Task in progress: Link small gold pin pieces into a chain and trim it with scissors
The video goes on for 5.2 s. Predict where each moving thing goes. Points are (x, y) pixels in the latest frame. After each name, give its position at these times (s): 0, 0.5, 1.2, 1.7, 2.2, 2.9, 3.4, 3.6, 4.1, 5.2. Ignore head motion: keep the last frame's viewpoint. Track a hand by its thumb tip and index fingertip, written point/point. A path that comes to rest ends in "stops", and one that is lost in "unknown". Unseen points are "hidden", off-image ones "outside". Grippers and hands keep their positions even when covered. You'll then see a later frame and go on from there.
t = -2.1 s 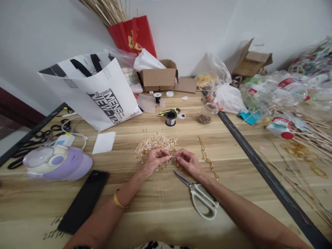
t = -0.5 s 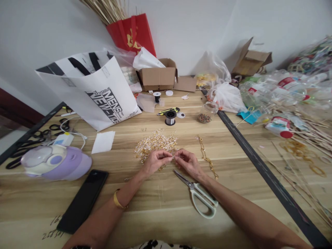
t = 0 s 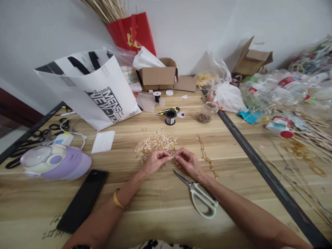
left hand: (173, 159)/(171, 160) (174, 160)/(173, 160) (174, 158)/(171, 161) (175, 160)/(173, 163) (175, 160)/(174, 162) (173, 158)/(171, 158) (172, 159)/(174, 152) (172, 158)/(173, 157) (173, 159)/(173, 161) (175, 161)/(175, 164)
right hand: (175, 157)/(176, 158) (175, 157)/(175, 158) (174, 161)/(174, 154) (171, 164)/(174, 162) (173, 161)/(174, 162) (175, 160)/(175, 162) (176, 160)/(176, 163) (175, 159)/(175, 162) stops

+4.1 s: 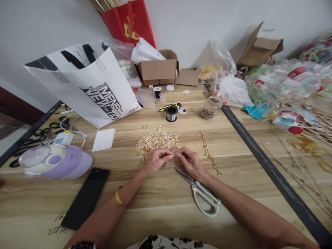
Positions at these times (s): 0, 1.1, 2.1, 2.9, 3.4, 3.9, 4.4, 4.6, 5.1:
right hand: (178, 154)/(178, 158) (178, 155)/(178, 158) (178, 154)/(178, 158) (178, 152)/(179, 157) (177, 152)/(179, 158) (177, 153)/(178, 157) (175, 159)/(174, 159) (174, 161)/(174, 158) (176, 157)/(175, 158)

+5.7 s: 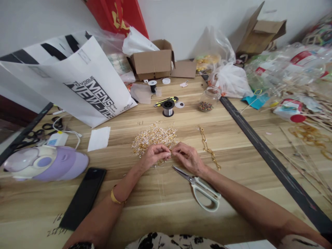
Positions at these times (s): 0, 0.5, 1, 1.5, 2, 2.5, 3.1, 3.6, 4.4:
left hand: (171, 155)/(170, 156) (171, 156)/(170, 157) (171, 157)/(170, 157) (171, 160)/(169, 161) (171, 161)/(169, 162) (168, 156)/(167, 158) (170, 160)/(169, 161) stops
right hand: (174, 153)/(172, 156) (175, 156)/(172, 157) (174, 157)/(172, 158) (172, 159)/(172, 162) (171, 160)/(172, 163) (170, 157)/(170, 159) (171, 164)/(171, 170) stops

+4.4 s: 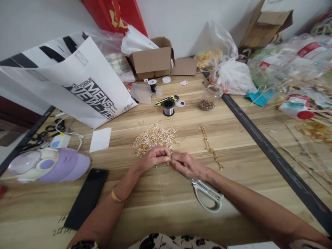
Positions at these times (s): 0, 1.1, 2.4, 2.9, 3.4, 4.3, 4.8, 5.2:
left hand: (171, 160)/(170, 161) (171, 156)/(171, 157) (171, 156)/(170, 156) (172, 157)/(170, 156) (172, 157)/(169, 156) (172, 156)/(171, 155) stops
right hand: (171, 163)/(173, 168) (173, 159)/(181, 164) (173, 158)/(180, 165) (173, 158)/(179, 165) (173, 159)/(179, 165) (174, 156)/(178, 163) (174, 156)/(174, 159) (174, 156)/(173, 160)

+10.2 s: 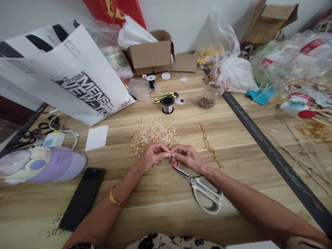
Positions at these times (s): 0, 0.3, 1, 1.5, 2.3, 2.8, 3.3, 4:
thin gold pin chain: (170, 156) (169, 156) (170, 156) (170, 157) (167, 153) (164, 158) (165, 157) (163, 153)
right hand: (171, 155)/(171, 157) (171, 155)/(171, 159) (172, 156)/(171, 161) (171, 157)/(171, 162) (177, 155)/(179, 159) (173, 160)/(176, 162) (171, 157)/(171, 158) (180, 146)/(182, 151)

